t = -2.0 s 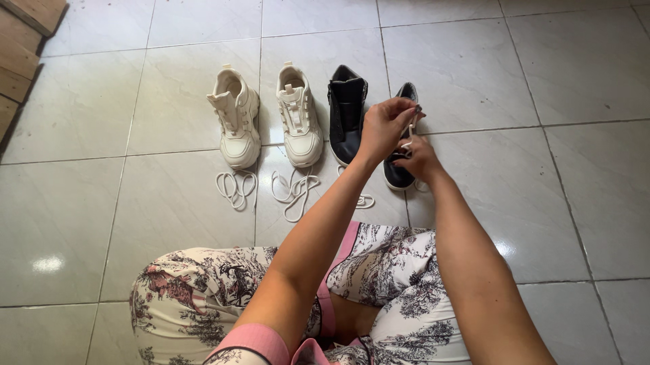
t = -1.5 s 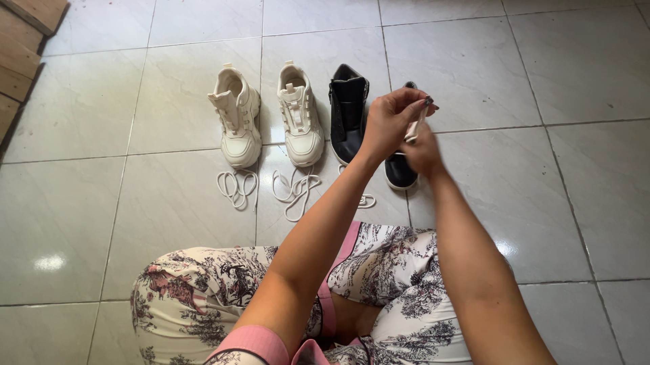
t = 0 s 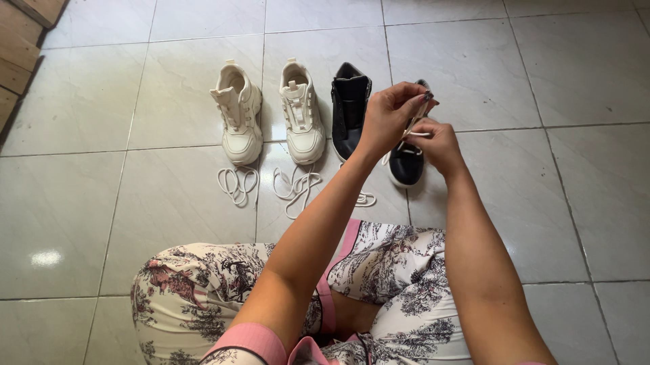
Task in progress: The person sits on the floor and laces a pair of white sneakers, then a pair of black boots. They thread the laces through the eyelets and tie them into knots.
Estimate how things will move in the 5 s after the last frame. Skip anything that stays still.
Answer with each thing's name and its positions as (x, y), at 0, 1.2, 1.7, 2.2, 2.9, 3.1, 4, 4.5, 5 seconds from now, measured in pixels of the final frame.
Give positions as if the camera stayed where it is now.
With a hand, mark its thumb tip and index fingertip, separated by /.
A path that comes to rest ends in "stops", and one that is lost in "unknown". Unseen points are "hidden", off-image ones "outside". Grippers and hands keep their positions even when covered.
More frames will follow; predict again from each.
white shoelace: (413, 132) (408, 127) (401, 129) (408, 146) (406, 146) (403, 146) (413, 144) (416, 148) (418, 147)
left hand: (422, 97)/(427, 95) (368, 73)/(372, 75) (325, 44)/(329, 45) (401, 138)/(398, 107) (401, 135)/(397, 138) (399, 137)/(400, 138) (410, 137)/(410, 138) (415, 148)/(417, 144) (414, 150)/(415, 139)
right hand: (406, 141)/(406, 139) (416, 126)/(415, 124) (416, 142)/(413, 137) (416, 143)/(413, 136) (414, 157)/(411, 139) (400, 164)/(403, 149) (415, 158)/(414, 139) (403, 151)/(408, 141) (399, 158)/(418, 139)

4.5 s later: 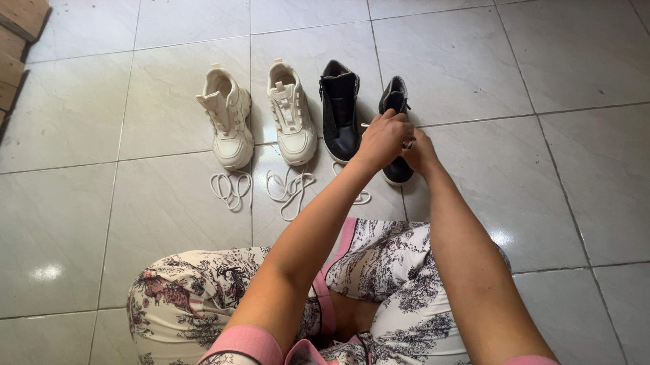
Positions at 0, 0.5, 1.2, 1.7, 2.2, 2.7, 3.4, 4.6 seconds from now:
white shoelace: (406, 144) (408, 143) (397, 147) (397, 146) (402, 147) (402, 146) (406, 145) (392, 152)
left hand: (405, 144)/(407, 141) (404, 146)/(405, 135) (398, 136)/(399, 136) (398, 136)/(399, 137) (414, 137)/(410, 136) (411, 135)/(406, 134) (407, 126)/(406, 128) (387, 91)/(392, 76)
right hand: (395, 148)/(399, 137) (391, 155)/(409, 135) (415, 95)/(412, 92) (391, 107)/(391, 100) (392, 112)/(401, 92) (423, 104)/(431, 80) (382, 174)/(400, 147) (398, 123)/(398, 118)

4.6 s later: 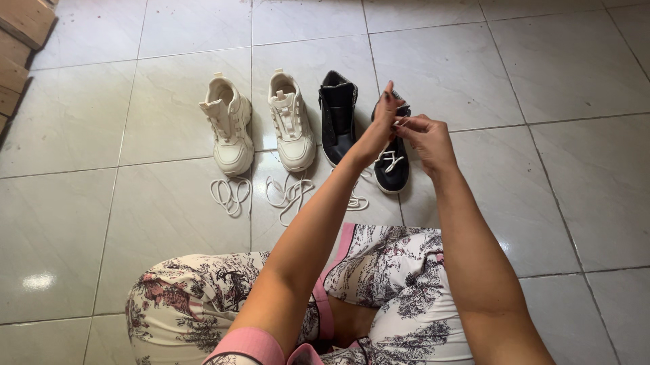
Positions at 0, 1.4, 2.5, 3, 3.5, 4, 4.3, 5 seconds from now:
white shoelace: (389, 156) (398, 157) (390, 160) (397, 153) (396, 152) (402, 153) (405, 156) (395, 161)
left hand: (384, 97)/(389, 83) (354, 116)/(359, 119) (394, 167)/(393, 164) (367, 161)/(366, 156) (357, 142)/(357, 139) (394, 142)/(391, 140) (397, 146)/(395, 142) (382, 155)/(384, 149)
right hand: (395, 129)/(395, 124) (449, 107)/(449, 99) (395, 158)/(395, 156) (435, 132)/(438, 131) (442, 142)/(436, 140) (413, 142)/(412, 139) (410, 146)/(410, 144) (411, 151)/(409, 148)

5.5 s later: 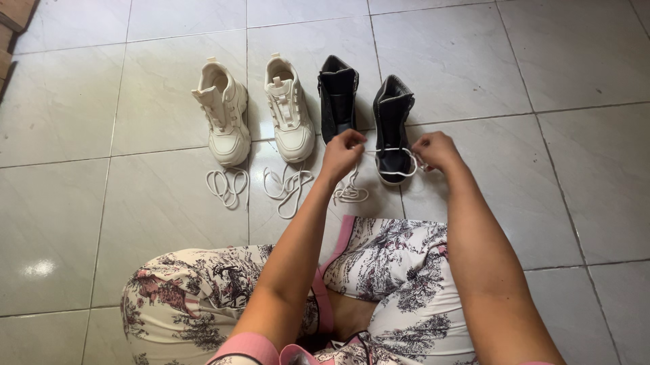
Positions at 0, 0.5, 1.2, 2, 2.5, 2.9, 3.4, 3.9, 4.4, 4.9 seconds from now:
white shoelace: (398, 156) (385, 161) (402, 148) (404, 141) (415, 138) (395, 147) (402, 147) (393, 151) (405, 156) (404, 159)
left hand: (359, 147)/(362, 141) (380, 163)/(382, 145) (384, 157)/(388, 152) (391, 158)/(392, 144) (387, 168)/(395, 148) (369, 163)/(388, 146) (362, 164)/(383, 146) (373, 145)/(379, 144) (363, 153)/(365, 152) (371, 150)/(372, 148)
right hand: (416, 148)/(415, 150) (392, 153)/(393, 150) (422, 129)/(423, 124) (415, 127)/(412, 130) (424, 124)/(427, 118) (394, 158)/(396, 144) (404, 153)/(407, 149) (387, 154)/(393, 152) (415, 142)/(415, 139) (411, 155)/(413, 155)

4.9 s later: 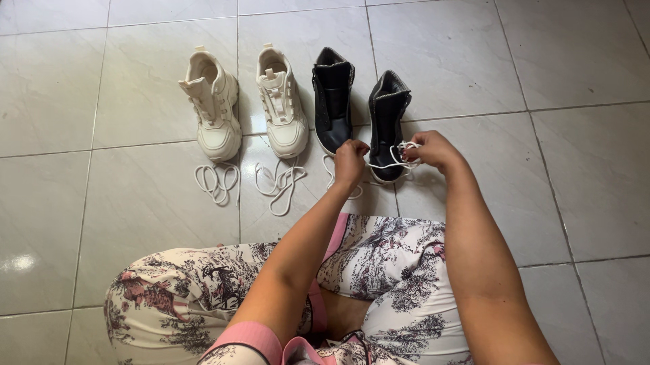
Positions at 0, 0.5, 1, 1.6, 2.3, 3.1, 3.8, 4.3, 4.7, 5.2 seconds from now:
white shoelace: (398, 157) (392, 160) (388, 159) (386, 162) (383, 164) (394, 137) (379, 146) (387, 131) (384, 134) (385, 150)
left hand: (366, 148)/(366, 146) (364, 146)/(366, 144) (368, 148)/(365, 146) (364, 146)/(365, 138) (370, 157)/(380, 135) (378, 123)/(377, 120) (375, 140)/(384, 124) (374, 132)/(377, 130) (375, 124)/(378, 124) (363, 144)/(356, 149)
right hand: (406, 154)/(408, 153) (394, 152)/(398, 143) (387, 148)/(383, 140) (387, 142)/(386, 139) (390, 142)/(385, 140) (428, 106)/(430, 102) (392, 126)/(388, 126) (404, 119)/(400, 119) (393, 138)/(390, 131) (407, 145)/(407, 140)

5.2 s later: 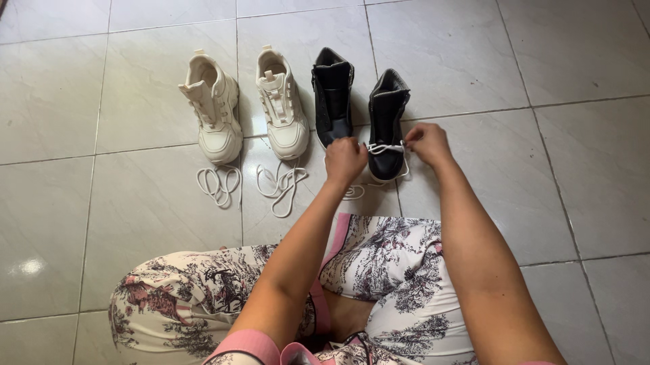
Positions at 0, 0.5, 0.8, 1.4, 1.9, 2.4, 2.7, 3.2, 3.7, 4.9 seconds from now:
white shoelace: (386, 148) (392, 151) (392, 149) (392, 150) (388, 145) (396, 162) (396, 156) (397, 162) (399, 163) (402, 169)
left hand: (363, 143)/(357, 147) (385, 147)/(385, 144) (376, 153)/(381, 142) (388, 145)/(384, 135) (390, 145)/(395, 142) (398, 149)/(392, 154) (402, 165)/(402, 165) (394, 154)/(396, 159) (394, 156)/(391, 158) (386, 149)/(394, 145)
right hand: (408, 143)/(408, 137) (394, 147)/(400, 143) (396, 146)/(401, 138) (396, 141)/(396, 137) (398, 135)/(401, 145) (404, 166)/(404, 166) (409, 147)/(409, 155) (409, 164)/(407, 163) (399, 146)/(406, 150) (408, 152)/(406, 152)

